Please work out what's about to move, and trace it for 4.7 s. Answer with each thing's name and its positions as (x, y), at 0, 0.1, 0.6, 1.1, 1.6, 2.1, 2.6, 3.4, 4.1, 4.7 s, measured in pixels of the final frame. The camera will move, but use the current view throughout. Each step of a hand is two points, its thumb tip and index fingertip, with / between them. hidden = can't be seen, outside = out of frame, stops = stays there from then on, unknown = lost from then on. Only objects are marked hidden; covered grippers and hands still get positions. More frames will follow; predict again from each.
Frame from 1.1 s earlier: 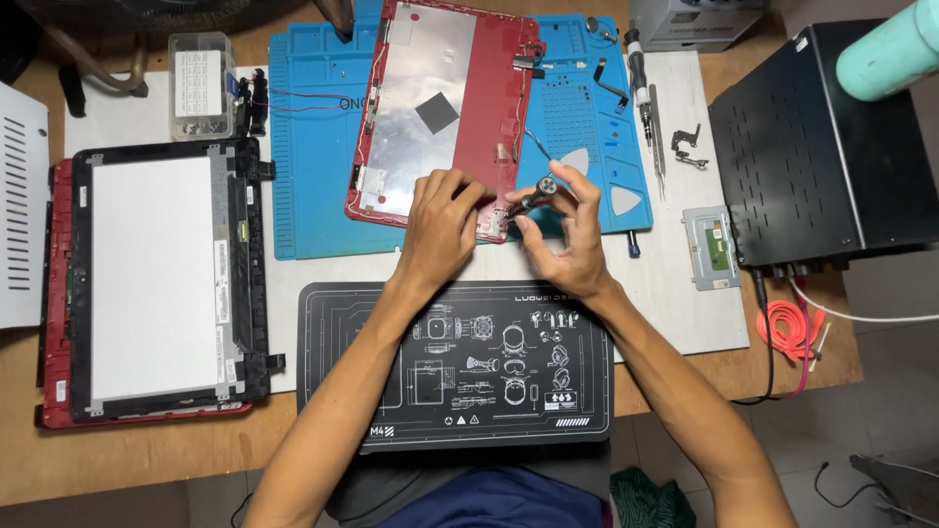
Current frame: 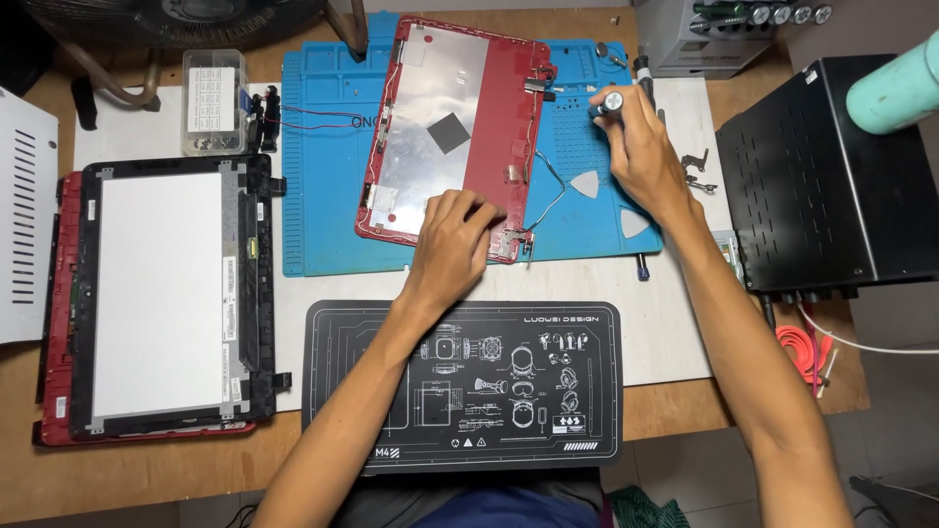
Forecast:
black precision screwdriver with silver cap: (606, 107) (601, 108) (620, 105) (543, 205) (508, 227) (507, 228) (497, 239) (500, 240) (493, 242) (506, 228)
left hand: (483, 227)/(498, 216) (483, 227)/(498, 215) (481, 227)/(496, 215) (458, 205)/(488, 199) (458, 208)/(490, 199) (460, 209)/(491, 202) (458, 210)/(489, 202) (451, 245)/(491, 183) stops
right hand: (610, 117)/(595, 105) (606, 118)/(589, 106) (620, 115)/(612, 101) (518, 225)/(574, 176) (497, 245)/(519, 214) (496, 245)/(519, 217) (481, 260)/(504, 230) (490, 254)/(503, 240) (484, 259)/(493, 237) (497, 249)/(507, 222)

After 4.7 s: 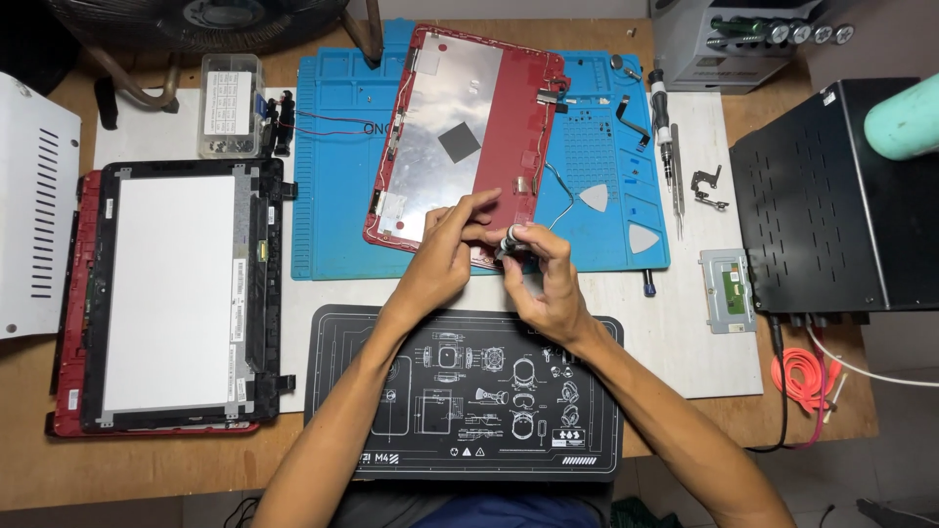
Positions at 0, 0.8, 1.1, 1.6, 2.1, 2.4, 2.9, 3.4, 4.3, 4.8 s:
black precision screwdriver with silver cap: (512, 241) (615, 194) (559, 230) (524, 247) (520, 244) (516, 251) (510, 249) (507, 248) (652, 141) (609, 137)
right hand: (503, 261)/(513, 236) (584, 209)/(606, 179) (538, 242)/(548, 217) (505, 261)/(504, 238) (509, 258)/(536, 229) (501, 266)/(524, 244) (502, 269)/(517, 247) (498, 266)/(507, 242) (638, 146)/(649, 129) (609, 138)/(596, 131)

